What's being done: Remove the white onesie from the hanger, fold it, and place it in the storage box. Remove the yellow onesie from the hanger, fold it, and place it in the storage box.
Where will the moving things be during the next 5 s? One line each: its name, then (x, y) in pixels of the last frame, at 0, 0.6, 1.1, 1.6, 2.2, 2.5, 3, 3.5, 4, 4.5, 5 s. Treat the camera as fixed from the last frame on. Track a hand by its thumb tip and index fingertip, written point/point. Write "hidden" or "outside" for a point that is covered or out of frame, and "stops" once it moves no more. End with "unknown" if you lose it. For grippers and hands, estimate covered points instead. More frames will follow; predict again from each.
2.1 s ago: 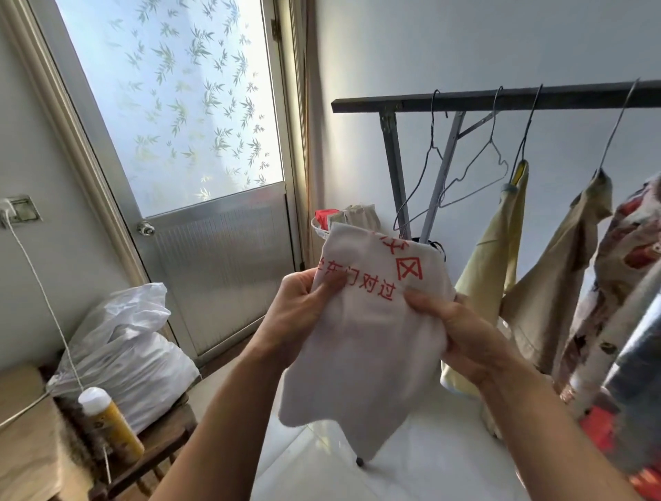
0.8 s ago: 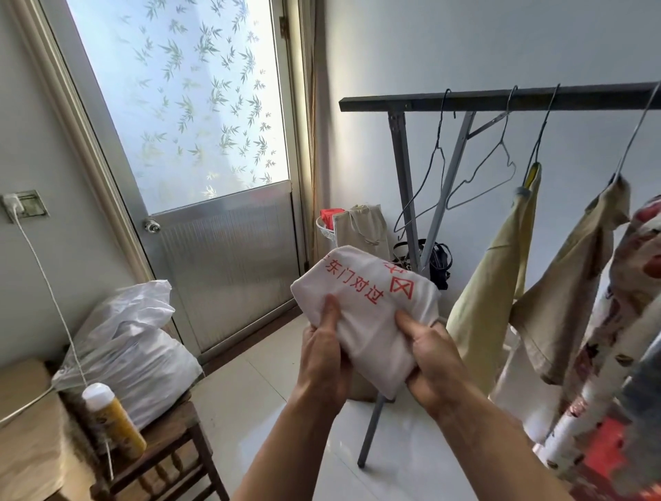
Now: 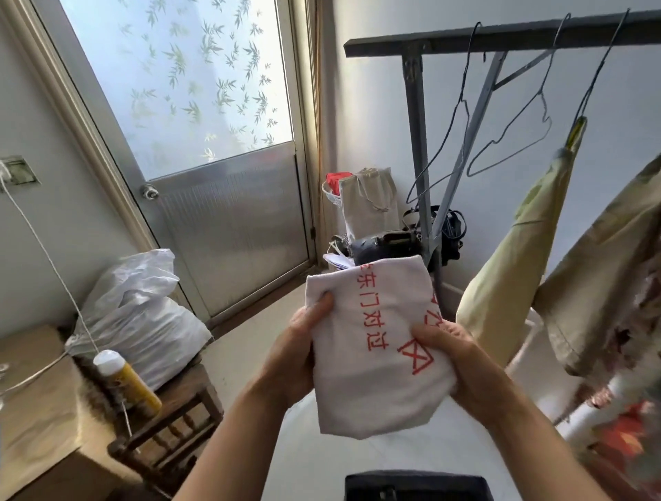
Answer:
white onesie with red characters: (374, 346) (357, 396) (354, 420) (376, 481) outside outside outside outside outside hidden hidden
left hand: (332, 293)/(354, 299) (346, 380)/(346, 381) (342, 407)/(331, 401) (353, 491)/(348, 478) outside outside (362, 495)/(364, 488) (356, 432)/(361, 427) (371, 337)/(382, 335) (420, 265)/(433, 259) (428, 252)/(442, 247)
right hand: (408, 336)/(387, 324) (378, 387)/(375, 374) (373, 415)/(370, 411) (394, 476)/(392, 477) outside outside (379, 500)/(375, 489) (381, 435)/(373, 429) (406, 351)/(393, 345) (467, 258)/(454, 250) (562, 136)/(599, 127)

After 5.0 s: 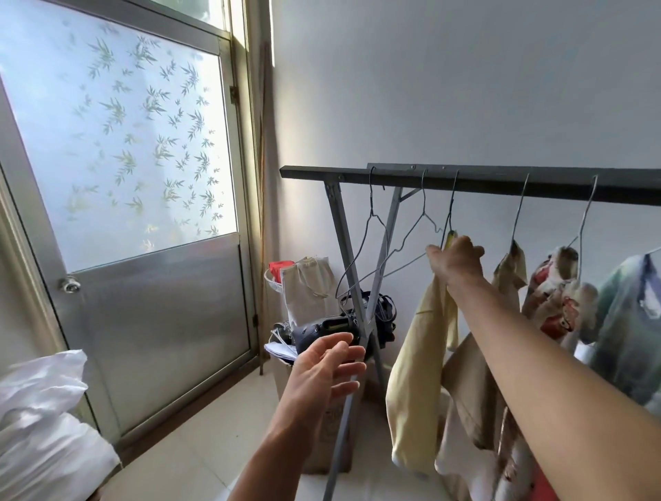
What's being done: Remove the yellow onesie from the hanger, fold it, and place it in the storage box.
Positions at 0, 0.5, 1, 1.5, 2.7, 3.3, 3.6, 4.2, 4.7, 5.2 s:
yellow onesie with grey collar: (421, 356) (423, 362) (450, 384) (424, 453) (317, 447) (276, 449) (273, 452) (278, 430) (275, 426) (303, 448)
dark wire hanger: (448, 222) (453, 222) (433, 237) (391, 281) (295, 282) (311, 306) (333, 307) (495, 201) (458, 244) (439, 251)
left hand: (344, 343)/(356, 338) (340, 344)/(352, 339) (340, 331)/(353, 328) (336, 308)/(346, 308) (248, 286)/(242, 297) (257, 297)/(253, 309) (262, 307)/(263, 325) (270, 312)/(282, 335) (284, 312)/(299, 331) (313, 306)/(323, 327)
right hand: (435, 247)/(458, 241) (450, 247)/(440, 250) (462, 269)/(450, 278) (469, 311)/(458, 324) (404, 338)/(423, 346) (402, 314)/(409, 335) (438, 292)/(461, 317) (564, 196)/(559, 209) (487, 258)/(485, 250) (406, 291)/(422, 283)

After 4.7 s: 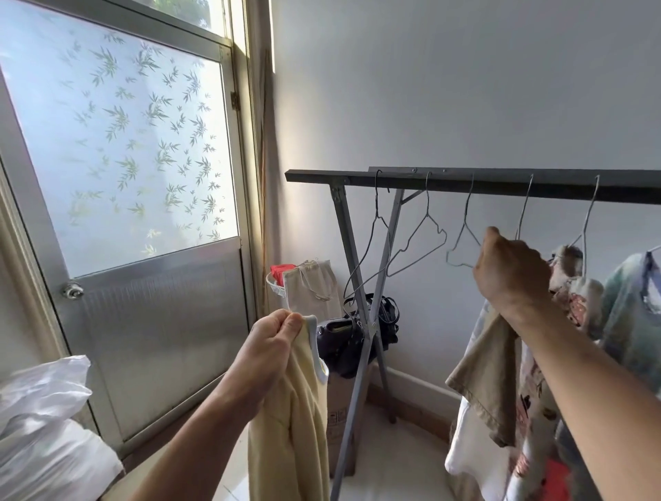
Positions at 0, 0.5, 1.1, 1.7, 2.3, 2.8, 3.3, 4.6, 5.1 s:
yellow onesie with grey collar: (291, 424) (322, 446) (315, 450) (330, 455) (339, 478) outside (342, 475) (312, 399) (323, 422)
dark wire hanger: (467, 243) (451, 244) stops
left hand: (299, 311)/(314, 329) (330, 304)/(339, 325) (271, 314)/(277, 326) (257, 341)/(262, 355) (315, 349)/(314, 368) (326, 354)/(342, 365) (364, 363)/(351, 322) (323, 285)/(314, 291) (344, 271)/(355, 289)
right hand: (495, 256)/(493, 248) (418, 289)/(432, 281) (383, 346)/(377, 361) (411, 337)/(406, 358) (364, 345)/(368, 370) (334, 356)/(337, 371) (338, 345)/(334, 351) (398, 358)/(401, 373) (384, 338)/(386, 338)

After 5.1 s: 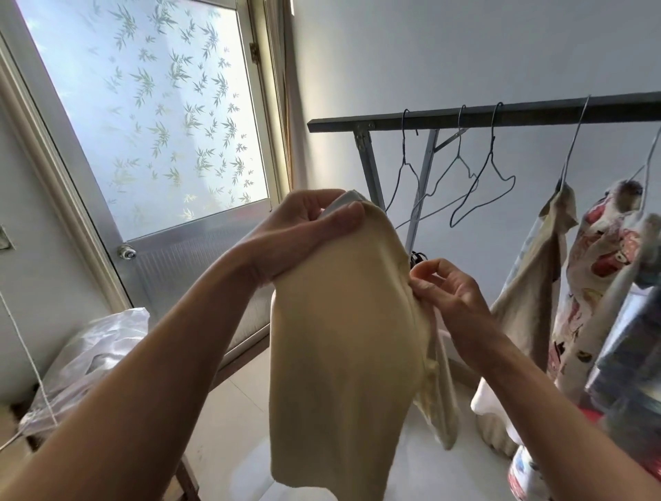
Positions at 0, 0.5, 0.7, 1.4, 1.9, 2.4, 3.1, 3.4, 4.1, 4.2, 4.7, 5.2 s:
yellow onesie with grey collar: (346, 351) (342, 361) (345, 356) (343, 387) (346, 372) (344, 394) (358, 312) (350, 328) (345, 351) (344, 350) (362, 396) (373, 441)
left hand: (362, 206)/(373, 224) (375, 202)/(371, 215) (355, 190)/(340, 185) (357, 302)/(304, 226) (347, 282)/(290, 225) (335, 292)/(333, 304) (362, 331)/(373, 352) (324, 325)/(349, 329) (298, 346)/(334, 336) (296, 350)/(333, 337) (327, 385)/(342, 378) (335, 398)/(339, 416)
right hand: (407, 279)/(409, 279) (357, 327)/(358, 294) (366, 310)/(364, 286) (358, 349)/(358, 263) (365, 313)/(372, 300) (416, 296)/(372, 300) (378, 287)/(385, 289) (377, 314)/(378, 308) (393, 309)/(384, 335) (384, 314)/(379, 345) (395, 371)/(384, 361) (383, 403)/(382, 415)

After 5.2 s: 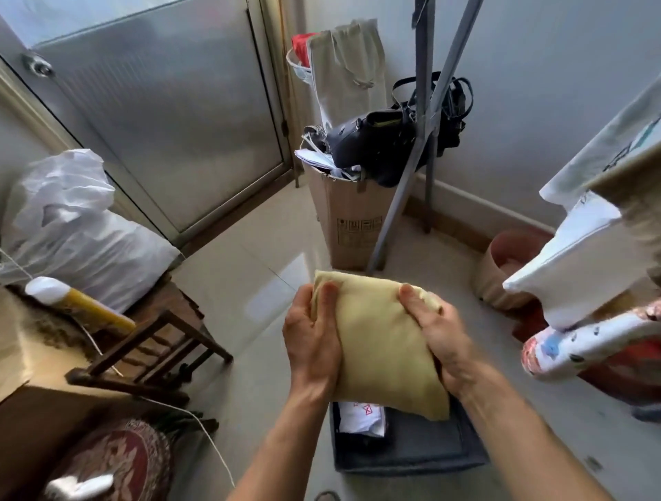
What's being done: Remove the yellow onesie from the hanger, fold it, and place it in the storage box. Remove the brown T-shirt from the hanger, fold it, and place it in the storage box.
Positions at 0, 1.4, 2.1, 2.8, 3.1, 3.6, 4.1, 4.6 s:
yellow onesie with grey collar: (380, 343) (367, 407) (357, 398) (361, 407) (361, 407) hidden hidden hidden
left hand: (328, 278)/(333, 299) (356, 405)/(347, 401) (358, 409)/(350, 389) (364, 358)/(367, 352) (384, 334)/(393, 328) (507, 204)/(526, 197) outside (582, 43)/(626, 40)
right hand: (397, 286)/(392, 297) (382, 420)/(381, 413) (371, 405)/(384, 405) (378, 360)/(374, 364) (405, 336)/(394, 336) (557, 218)/(527, 218) unknown

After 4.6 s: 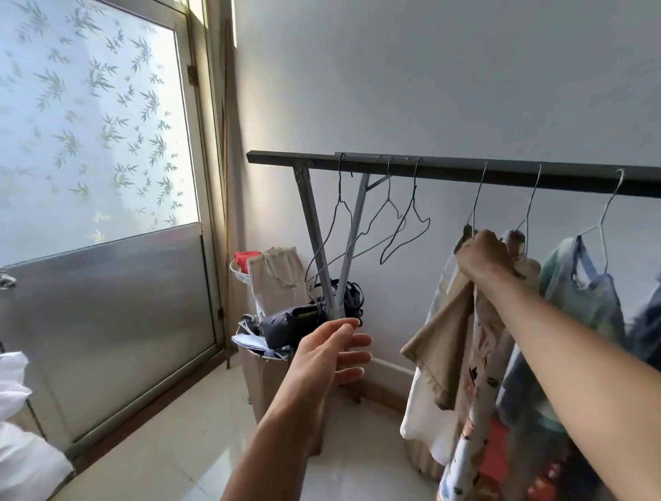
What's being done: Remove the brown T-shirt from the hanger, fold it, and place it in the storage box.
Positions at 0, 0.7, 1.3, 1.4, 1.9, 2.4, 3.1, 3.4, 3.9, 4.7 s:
brown and white T-shirt: (444, 346) (485, 403) (431, 421) (421, 428) (399, 417) (374, 419) (305, 391) (321, 362) (320, 351) (275, 400)
light grey wire hanger: (472, 222) (464, 264) (440, 270) (436, 272) (439, 288) (453, 274) (467, 294) (455, 218) (438, 228) (436, 239)
left hand: (350, 326)/(364, 323) (363, 305)/(374, 294) (347, 291)/(361, 317) (343, 296)/(353, 312) (332, 286)/(340, 294) (311, 293)/(321, 298) (322, 300)/(329, 303) (322, 287)/(329, 290) (324, 259)/(332, 262) (263, 263)/(272, 270)
right hand: (470, 248)/(477, 246) (504, 282)/(510, 301) (497, 282)/(478, 289) (490, 285)/(470, 288) (438, 290)/(447, 308) (484, 278)/(475, 286) (465, 250)/(455, 272) (465, 190)/(452, 200) (438, 207)/(433, 220) (334, 354)/(346, 366)

